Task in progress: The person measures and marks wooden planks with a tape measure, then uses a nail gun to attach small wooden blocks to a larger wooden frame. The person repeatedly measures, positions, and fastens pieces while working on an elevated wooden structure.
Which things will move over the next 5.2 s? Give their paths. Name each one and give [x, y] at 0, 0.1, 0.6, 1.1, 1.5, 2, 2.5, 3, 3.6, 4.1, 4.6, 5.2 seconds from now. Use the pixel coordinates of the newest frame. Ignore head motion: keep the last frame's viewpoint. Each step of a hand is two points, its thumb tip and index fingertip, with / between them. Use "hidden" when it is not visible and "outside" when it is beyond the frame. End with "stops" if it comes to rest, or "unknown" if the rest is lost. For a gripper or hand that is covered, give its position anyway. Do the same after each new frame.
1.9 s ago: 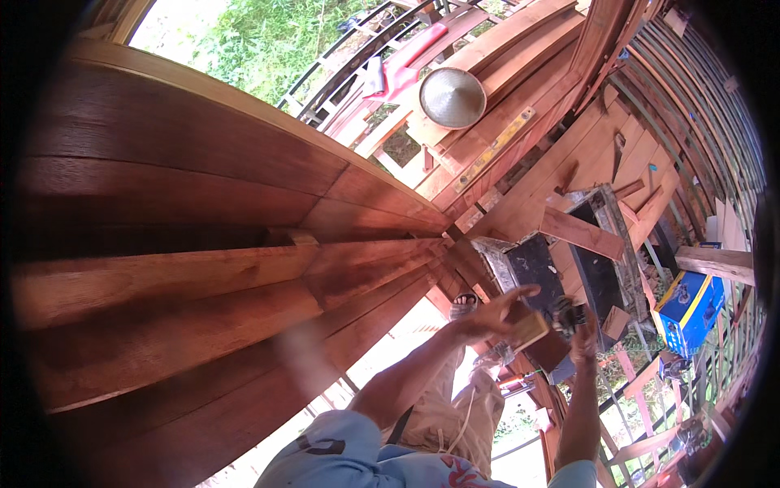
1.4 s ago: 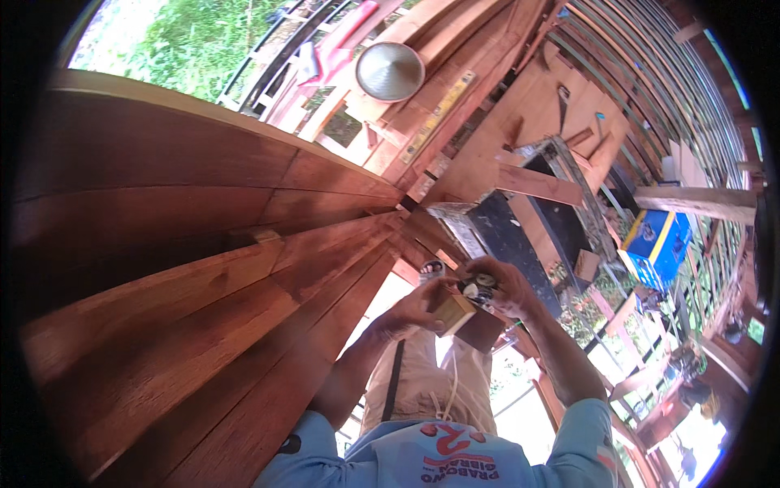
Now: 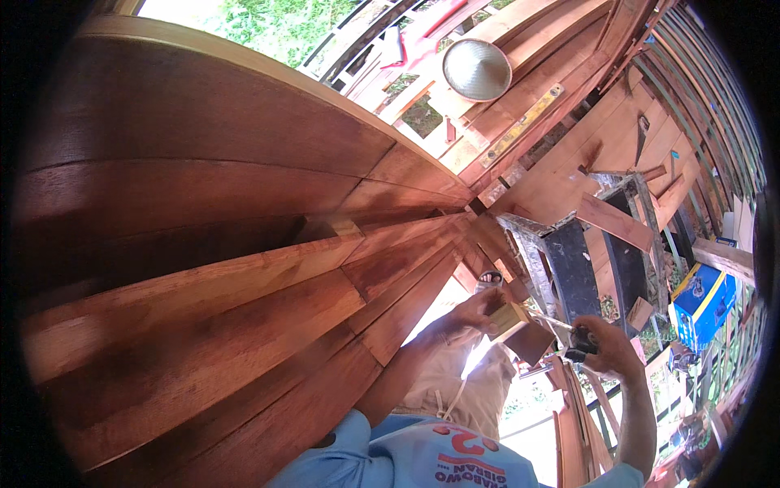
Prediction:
black tape measure with yellow blade: [581, 342] [589, 337] [573, 279] [468, 208] [402, 217] [370, 219] [356, 216] [354, 216] [363, 210] [357, 215] [353, 222] [444, 192]
small light wooden block: [506, 321] [511, 316] [512, 334] [499, 341] [500, 338] [503, 335] [499, 335] [497, 334] [494, 335] [493, 336] [492, 336] [487, 332]
thin reddish-brown wooden board: [530, 342] [535, 335] [522, 352] [505, 359] [505, 356] [502, 355] [500, 355] [498, 354] [497, 353] stops
left hand: [492, 331]/[509, 302] [500, 325]/[516, 294] [506, 346]/[517, 304] [491, 353]/[501, 321] [494, 348]/[502, 318] [493, 348]/[499, 319] [490, 348]/[497, 319] [490, 346]/[494, 320] [489, 345]/[493, 320] stops
right hand: [568, 360]/[578, 325] [576, 351]/[585, 321] [554, 298]/[566, 257] [451, 220]/[460, 190] [395, 229]/[400, 204] [367, 221]/[372, 205] [360, 218]/[357, 194] [359, 218]/[355, 200] [366, 212]/[367, 194] [362, 222]/[352, 198] [353, 226]/[363, 205] [428, 193]/[426, 183]

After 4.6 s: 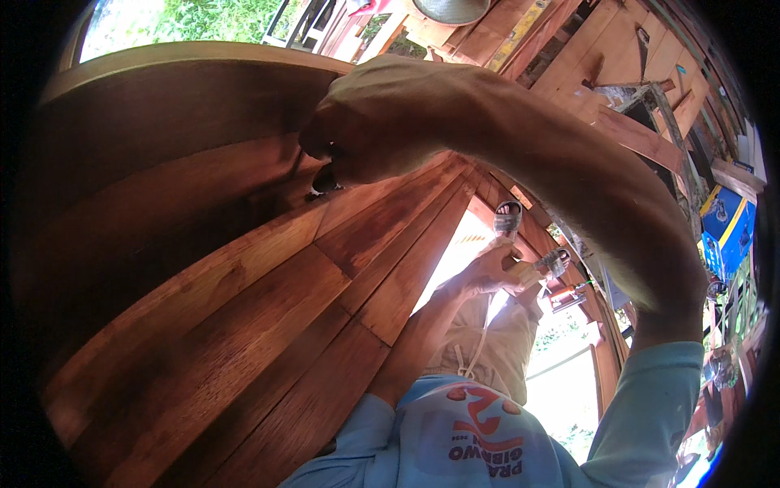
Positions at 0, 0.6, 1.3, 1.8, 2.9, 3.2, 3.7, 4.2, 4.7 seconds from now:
black tape measure with yellow blade: [327, 178] [434, 116] [568, 254] [584, 276] [618, 243] [538, 158] [412, 128] [399, 128] [395, 115]
small light wooden block: [523, 276] [518, 272] [524, 286] [539, 284] [526, 273] [528, 287] [525, 283] [525, 287] [525, 290]
thin reddish-brown wooden board: [528, 294] [526, 290] [534, 305] [560, 310] [544, 291] [538, 309] [535, 306] [531, 309] [529, 313]
left hand: [517, 286]/[518, 259] [516, 283]/[517, 257] [517, 298]/[527, 266] [529, 299]/[547, 251] [519, 282]/[525, 234] [521, 302]/[528, 247] [520, 299]/[526, 249] [516, 302]/[525, 258] [515, 303]/[525, 261]
right hand: [325, 184]/[335, 155] [410, 120]/[409, 110] [573, 250]/[563, 233] [576, 271]/[574, 263] [619, 259]/[614, 222] [530, 164]/[522, 129] [408, 150]/[394, 118] [399, 138]/[387, 110] [398, 123]/[402, 120]

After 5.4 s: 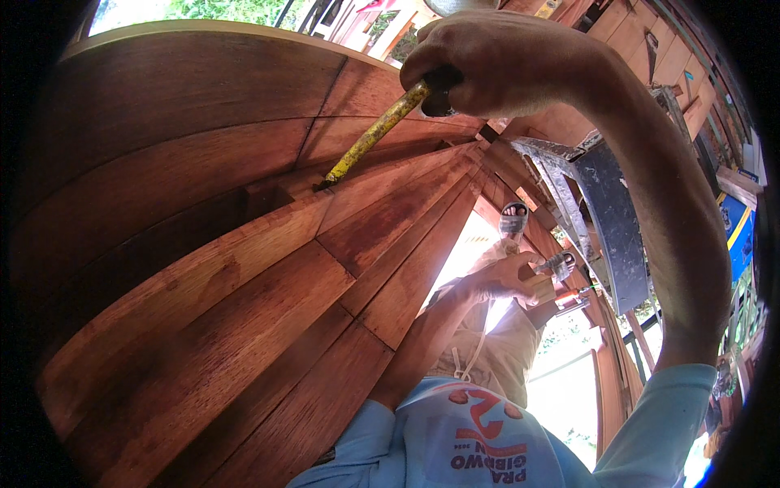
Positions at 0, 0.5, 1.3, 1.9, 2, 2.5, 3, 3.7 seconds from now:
black tape measure with yellow blade: [440, 91] [447, 91] [577, 196] [584, 220] [595, 238] [612, 247] [668, 196] [505, 97]
small light wooden block: [537, 289] [539, 289] hidden hidden hidden hidden [528, 297] [510, 290]
left hand: [532, 303]/[542, 260] [532, 303]/[542, 262] [497, 280]/[516, 252] [506, 271]/[521, 226] [508, 270]/[523, 225] [523, 272]/[537, 226] [524, 311]/[531, 264] [512, 311]/[508, 264]
right hand: [420, 101]/[411, 89] [437, 103]/[436, 94] [579, 198]/[571, 181] [589, 229]/[584, 201] [600, 258]/[596, 230] [604, 268]/[612, 236] [648, 201]/[651, 171] [496, 108]/[493, 69]

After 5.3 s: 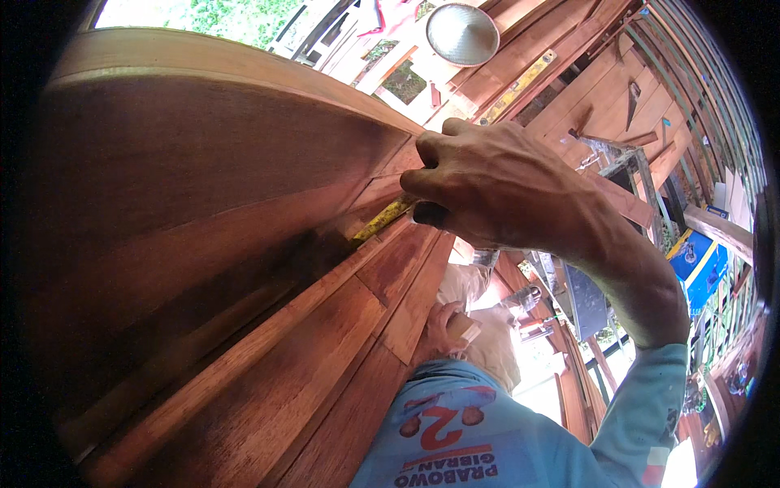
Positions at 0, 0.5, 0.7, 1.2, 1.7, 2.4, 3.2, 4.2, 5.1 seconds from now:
black tape measure with yellow blade: [429, 210] [427, 211] [427, 210] [426, 211] [407, 202] [409, 205] [412, 208] [586, 307] [572, 313]
small light wooden block: [462, 327] [462, 325] [461, 325] [460, 326] [459, 327] [459, 328] [458, 329] [464, 301] [600, 243]
thin reddish-brown wooden board: hidden hidden hidden hidden hidden hidden hidden [493, 310] [606, 253]
left hand: [469, 349]/[466, 310] [467, 349]/[464, 309] [467, 348]/[463, 309] [466, 348]/[463, 308] [466, 343]/[463, 304] [467, 343]/[463, 304] [470, 348]/[465, 309] [469, 317]/[466, 277] [600, 259]/[604, 217]
right hand: [424, 214]/[426, 188] [420, 211]/[422, 188] [420, 209]/[424, 187] [419, 211]/[422, 188] [402, 200]/[407, 178] [401, 206]/[402, 182] [409, 210]/[399, 182] [582, 314]/[590, 297] [567, 306]/[586, 302]

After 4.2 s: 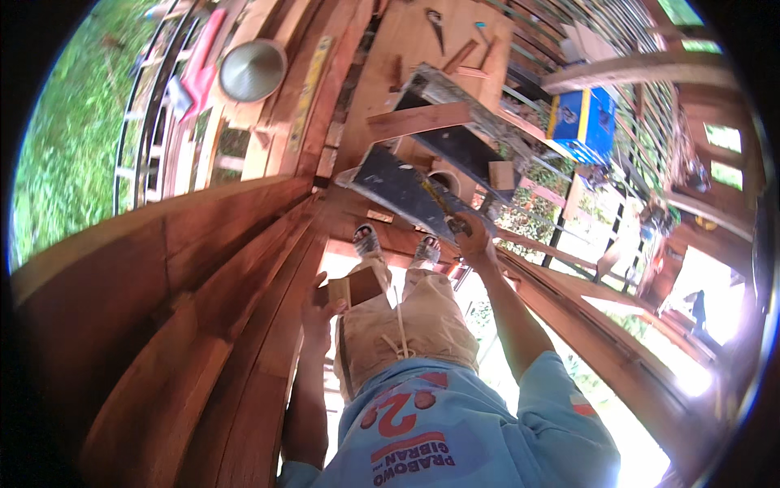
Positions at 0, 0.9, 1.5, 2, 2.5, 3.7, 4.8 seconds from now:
black tape measure with yellow blade: [459, 224] [454, 238] [457, 236] [493, 235] [511, 283] [453, 293] [445, 309]
small light wooden block: [334, 293] [444, 164] [341, 132] [369, 101] [446, 167] [477, 279] [474, 282]
thin reddish-brown wooden board: [364, 284] [448, 168] [354, 131] [393, 136] [449, 147] [462, 282] [454, 296]
left hand: [343, 303]/[327, 272] [438, 177]/[421, 142] [321, 146]/[322, 133] [369, 106]/[366, 72] [422, 173]/[431, 156] [472, 276]/[478, 269] [465, 278]/[478, 278]
right hand: [459, 232]/[458, 214] [444, 235]/[461, 221] [455, 247]/[459, 216] [493, 244]/[496, 223] [515, 282]/[519, 275] [456, 293]/[458, 289] [449, 310]/[449, 305]

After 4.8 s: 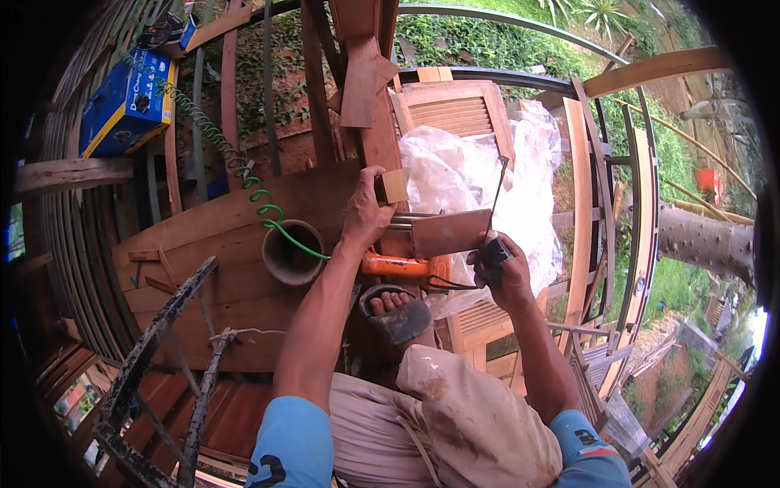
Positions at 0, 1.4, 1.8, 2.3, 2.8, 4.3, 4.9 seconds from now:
black tape measure with yellow blade: [492, 255] [492, 249] [457, 236] [462, 218] [487, 196] [475, 167] [474, 168]
thin reddish-brown wooden board: [451, 233] [449, 226] [411, 222] [391, 203] [383, 191] stops
left hand: [399, 200]/[382, 170] [390, 202]/[373, 167] [382, 206]/[369, 181] [380, 198]/[374, 187] [371, 183]/[365, 180] [379, 184]/[370, 182] [377, 182]/[368, 179]
right hand: [494, 243]/[480, 235] [502, 244]/[478, 228] [458, 229]/[443, 220] [457, 216]/[449, 199] [490, 202]/[481, 191] [467, 169]/[469, 163] [466, 171]/[468, 165]

